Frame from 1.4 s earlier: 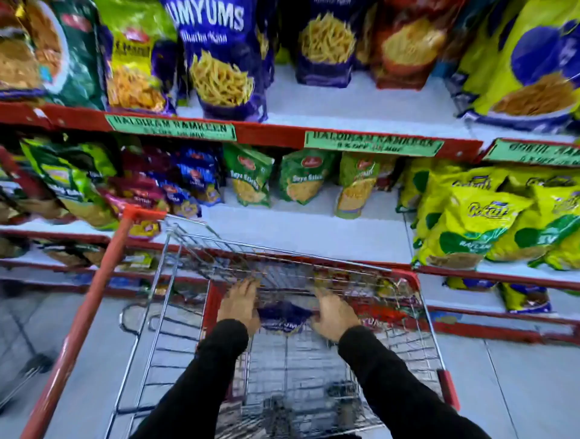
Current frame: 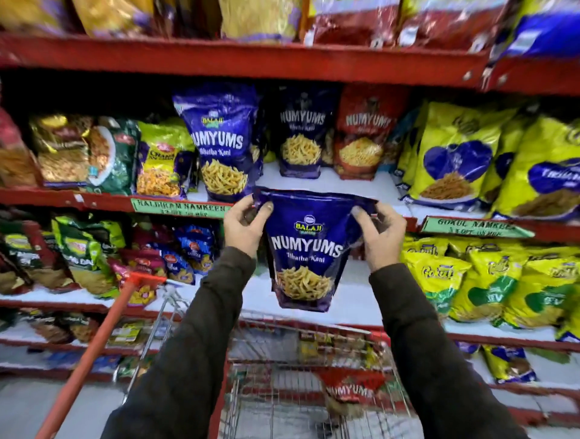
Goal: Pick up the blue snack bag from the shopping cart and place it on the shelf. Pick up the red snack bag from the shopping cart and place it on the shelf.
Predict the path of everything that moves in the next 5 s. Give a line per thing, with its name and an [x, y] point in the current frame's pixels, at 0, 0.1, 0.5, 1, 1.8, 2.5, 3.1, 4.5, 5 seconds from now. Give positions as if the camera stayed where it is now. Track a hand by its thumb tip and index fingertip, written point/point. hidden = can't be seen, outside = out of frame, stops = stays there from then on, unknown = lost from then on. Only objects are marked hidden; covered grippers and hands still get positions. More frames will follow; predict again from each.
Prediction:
blue Numyums snack bag: [308, 249] [314, 220] [326, 152] [309, 143] [302, 150] [295, 157] stops
red Numyums snack bag: [349, 393] [349, 393] [349, 393] [349, 393] [349, 393] [349, 393] [358, 373] [449, 201] [422, 139]
left hand: [268, 207]/[262, 206] [276, 174]/[275, 175] [293, 96]/[288, 105] [283, 102]/[271, 105] [270, 160]/[270, 162] [285, 197]/[274, 185] [311, 383]/[314, 363] [372, 164]/[372, 161] [367, 108]/[360, 111]
right hand: [354, 206]/[359, 212] [364, 170]/[365, 174] [369, 96]/[364, 104] [344, 106]/[344, 110] [326, 164]/[322, 171] [339, 201]/[338, 198] [385, 394]/[378, 366] [471, 170]/[475, 169] [437, 114]/[442, 113]

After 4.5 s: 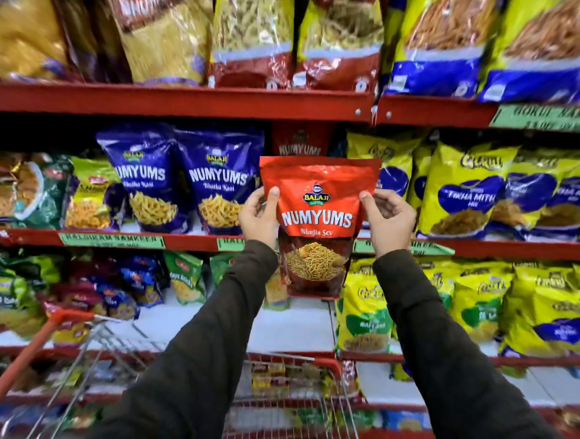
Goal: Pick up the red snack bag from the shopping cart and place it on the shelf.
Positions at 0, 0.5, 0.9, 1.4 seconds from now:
red Numyums snack bag: [316, 226] [323, 164] [315, 163] [308, 168]
left hand: [276, 192]/[277, 189] [283, 140]/[280, 143] [279, 148]/[263, 153] [280, 181]/[279, 185]
right hand: [364, 195]/[368, 194] [348, 144]/[351, 143] [327, 151]/[327, 156] [326, 184]/[325, 193]

